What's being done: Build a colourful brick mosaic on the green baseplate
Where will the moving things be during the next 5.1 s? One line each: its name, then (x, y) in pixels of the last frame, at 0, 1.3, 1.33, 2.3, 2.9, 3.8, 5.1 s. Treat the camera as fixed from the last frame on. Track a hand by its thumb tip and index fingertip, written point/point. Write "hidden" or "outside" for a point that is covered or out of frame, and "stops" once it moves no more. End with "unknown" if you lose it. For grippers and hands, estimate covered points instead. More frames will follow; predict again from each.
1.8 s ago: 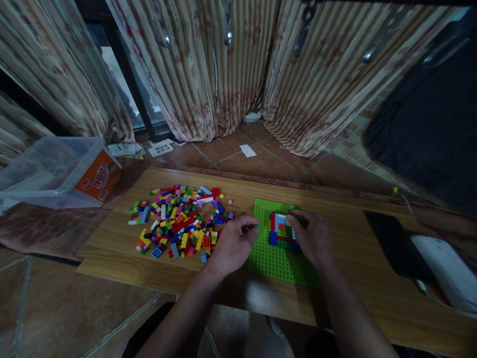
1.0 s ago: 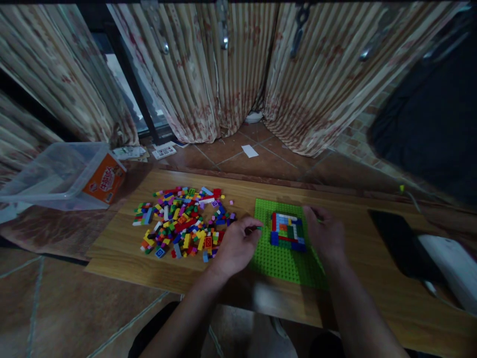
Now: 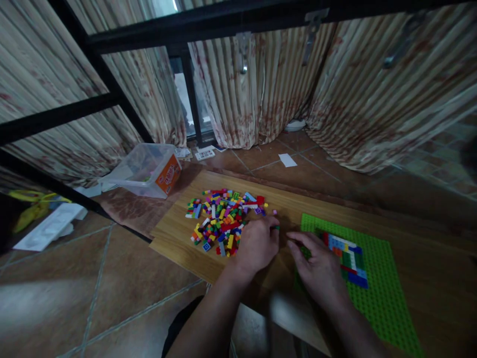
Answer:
small yellow brick: hidden hidden hidden hidden (352, 229) (348, 244) (346, 245)
left hand: (275, 230)/(282, 226) (223, 200)/(227, 197) (223, 200)/(227, 197) (228, 205)/(233, 204) (263, 214)/(269, 215) (279, 226)/(285, 227) (278, 228)/(284, 228)
right hand: (290, 243)/(284, 237) (250, 255)/(247, 249) (252, 253)/(249, 248) (249, 235)/(245, 234) (355, 233)/(350, 229) (355, 246)/(352, 249) (355, 245)/(351, 245)

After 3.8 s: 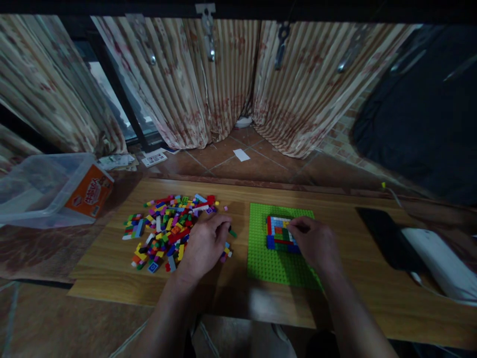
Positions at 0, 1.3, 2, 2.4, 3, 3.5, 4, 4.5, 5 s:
small light blue brick: hidden hidden hidden hidden hidden (236, 226) (241, 231) (306, 215) (300, 220)
left hand: (227, 224)/(234, 224) (226, 227)/(233, 225) (225, 227)/(233, 225) (201, 214)/(207, 212) (207, 220)/(214, 218) (240, 236)/(239, 230) (235, 231)/(240, 230) (206, 222)/(214, 218) (207, 220)/(210, 214)
right hand: (291, 224)/(290, 227) (291, 223)/(290, 224) (292, 220)/(292, 220) (266, 226)/(264, 226) (222, 244)/(218, 245) (241, 229)/(240, 221) (245, 228)/(239, 226) (302, 218)/(302, 212) (300, 224)/(296, 218)

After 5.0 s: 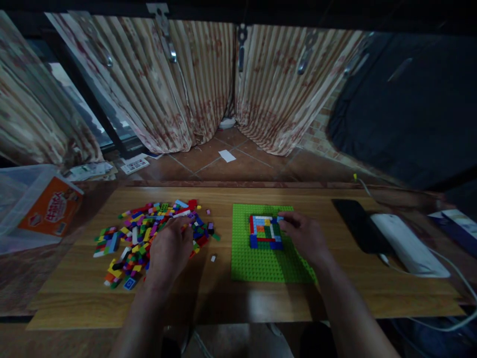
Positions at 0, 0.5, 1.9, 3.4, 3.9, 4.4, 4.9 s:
small light blue brick: (280, 218) (274, 221) (272, 222) hidden (273, 225) stops
red brick: hidden hidden hidden (210, 232) (236, 239) (266, 229) (257, 229)
left hand: (187, 227)/(192, 220) (191, 226)/(193, 221) (190, 226)/(193, 221) (218, 234)/(223, 228) (237, 237)/(239, 234) (242, 240)/(243, 236) (244, 243)/(247, 238)
right hand: (280, 221)/(277, 216) (276, 223)/(271, 221) (274, 218)/(272, 218) (254, 226)/(249, 223) (233, 247)/(231, 235) (268, 232)/(264, 226) (260, 234)/(258, 224)

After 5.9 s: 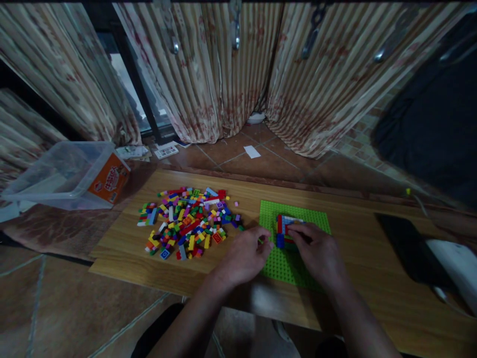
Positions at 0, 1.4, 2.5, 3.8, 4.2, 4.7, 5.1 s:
small orange brick: hidden hidden hidden hidden (288, 220) (299, 227) (297, 227)
left hand: (272, 242)/(275, 245) (273, 251)/(277, 246) (202, 200)/(211, 198) (209, 199)/(212, 199) (232, 206)/(235, 205) (252, 217)/(254, 216) (251, 219)/(255, 217)
right hand: (291, 231)/(286, 231) (289, 226)/(287, 224) (216, 250)/(215, 241) (231, 234)/(225, 229) (292, 218)/(287, 214) (302, 228)/(298, 225) (300, 227)/(294, 229)

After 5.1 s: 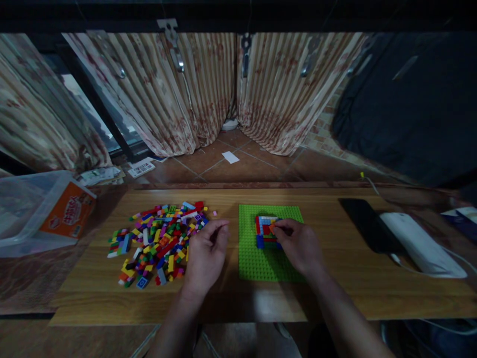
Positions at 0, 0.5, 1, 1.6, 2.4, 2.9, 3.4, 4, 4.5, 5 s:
left hand: (227, 228)/(231, 225) (229, 231)/(233, 227) (231, 233)/(236, 231) (232, 234)/(238, 235) (232, 237)/(238, 238) (232, 237)/(239, 238) (234, 238)/(241, 239) (230, 239)/(239, 239) (232, 240)/(240, 241) (224, 235)/(232, 234)
right hand: (275, 226)/(272, 229) (277, 227)/(275, 233) (276, 227)/(274, 225) (279, 230)/(277, 235) (278, 228)/(276, 232) (276, 228)/(276, 233) (277, 227)/(275, 232) (272, 228)/(274, 231) (270, 229)/(273, 232) (288, 213)/(291, 228)

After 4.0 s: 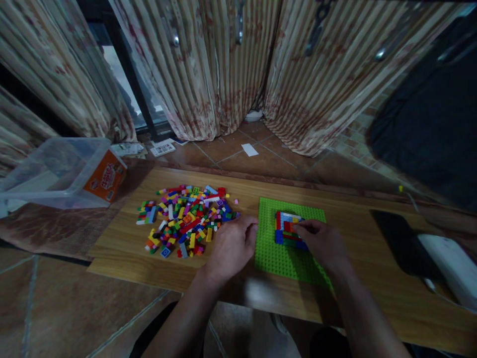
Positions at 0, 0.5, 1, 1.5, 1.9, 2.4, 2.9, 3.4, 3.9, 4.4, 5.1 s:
left hand: (254, 228)/(262, 230) (255, 229)/(262, 232) (248, 222)/(255, 223) (193, 193)/(197, 192) (191, 195)/(194, 195) (189, 196)/(194, 197) (238, 222)/(235, 241) (229, 224)/(232, 232) (225, 230)/(231, 232) stops
right hand: (294, 225)/(295, 229) (293, 225)/(294, 230) (317, 213)/(315, 228) (257, 234)/(254, 235) (248, 233)/(244, 233) (246, 228)/(243, 229) (241, 229)/(237, 228) (245, 229)/(239, 227) (252, 221)/(241, 217) (245, 222)/(235, 220) (243, 224)/(236, 220)

